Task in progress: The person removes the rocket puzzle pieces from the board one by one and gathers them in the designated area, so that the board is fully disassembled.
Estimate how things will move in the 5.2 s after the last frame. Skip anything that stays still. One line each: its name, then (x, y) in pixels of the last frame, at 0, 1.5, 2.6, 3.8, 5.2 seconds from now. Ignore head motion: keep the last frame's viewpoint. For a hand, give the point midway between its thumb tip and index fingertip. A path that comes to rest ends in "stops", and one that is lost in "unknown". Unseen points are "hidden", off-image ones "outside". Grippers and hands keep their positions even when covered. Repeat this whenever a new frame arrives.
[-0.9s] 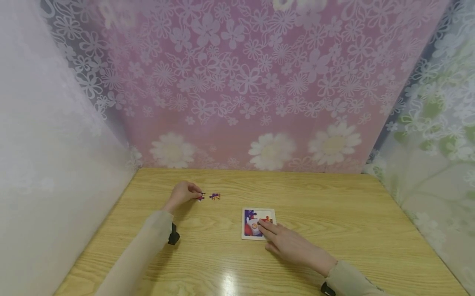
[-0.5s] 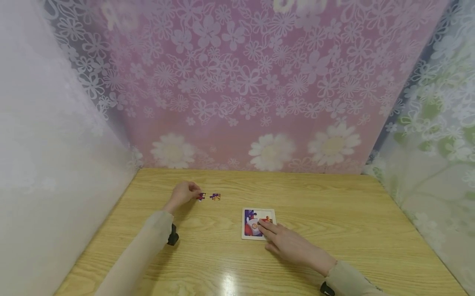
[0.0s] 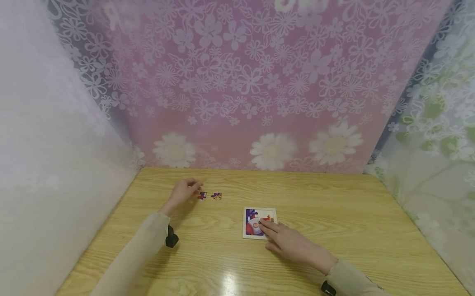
purple corner puzzle piece: (251, 213) (251, 213) (251, 214) (254, 215) (233, 205)
left hand: (207, 183) (253, 198) (263, 208) (259, 208) (239, 200)

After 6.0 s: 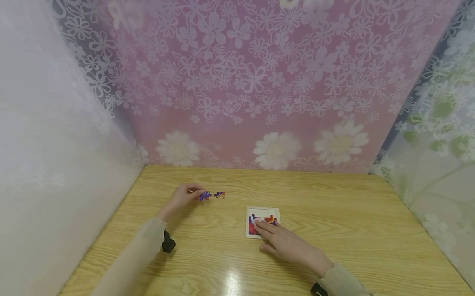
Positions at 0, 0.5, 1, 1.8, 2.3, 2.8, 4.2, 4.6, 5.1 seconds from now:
purple corner puzzle piece: (205, 196) (189, 194) stops
left hand: (210, 191) (195, 189) (195, 188) (196, 191) (194, 185) (214, 178) (279, 209) (280, 210) (277, 218)
right hand: (261, 235) (261, 235) (261, 235) (262, 235) (262, 235) (261, 235) (277, 241) stops

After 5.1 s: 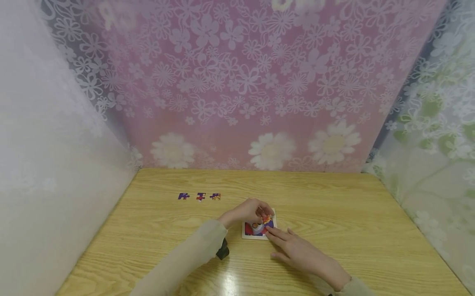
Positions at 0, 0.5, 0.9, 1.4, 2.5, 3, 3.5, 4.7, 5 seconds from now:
orange and purple puzzle piece: (268, 221) (268, 221) (268, 221) (267, 215) (248, 212) (234, 211) (222, 212) (216, 213) (216, 214)
left hand: (273, 218) (273, 218) (275, 214) (272, 208) (255, 202) (240, 202) (228, 202) (223, 207) (223, 208)

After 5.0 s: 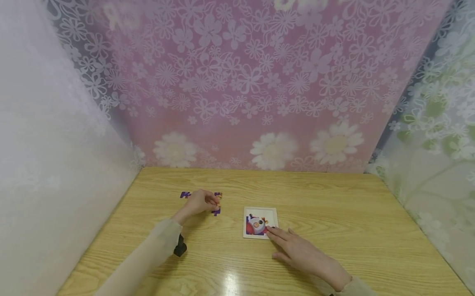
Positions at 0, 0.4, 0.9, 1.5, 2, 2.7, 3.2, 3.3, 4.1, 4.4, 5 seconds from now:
white rocket-window puzzle piece: (260, 221) (260, 221) (260, 221) (260, 221) (260, 221) (260, 221) (260, 221) (260, 221) (260, 221) (260, 215) (248, 210)
left hand: (224, 206) (224, 200) (233, 192) (255, 195) (267, 207) (269, 212) (267, 214) (268, 215) (264, 215) (263, 210) (251, 205)

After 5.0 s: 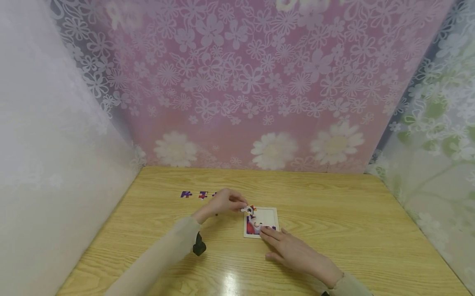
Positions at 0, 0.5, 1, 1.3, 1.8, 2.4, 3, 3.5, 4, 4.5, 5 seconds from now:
white rocket-window puzzle piece: (249, 210) (231, 206) (211, 205) (200, 206) stops
left hand: (252, 204) (234, 202) (214, 200) (204, 201) (205, 203) (206, 206) (206, 199) (220, 190) (244, 198) (256, 206) (258, 209)

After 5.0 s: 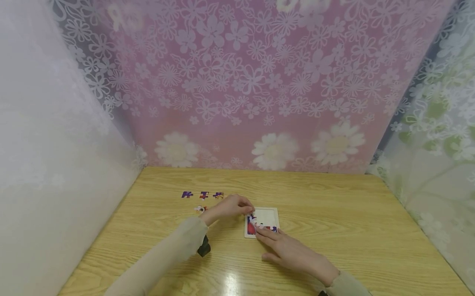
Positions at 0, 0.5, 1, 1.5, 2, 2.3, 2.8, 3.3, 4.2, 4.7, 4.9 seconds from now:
purple and white edge puzzle piece: (252, 220) (252, 220) (252, 219) (251, 217) (241, 209) (232, 206) (214, 206) (190, 199) (181, 209) stops
left hand: (258, 209) (260, 208) (258, 215) (256, 214) (247, 204) (237, 201) (218, 200) (196, 194) (189, 205) (188, 201) (193, 196)

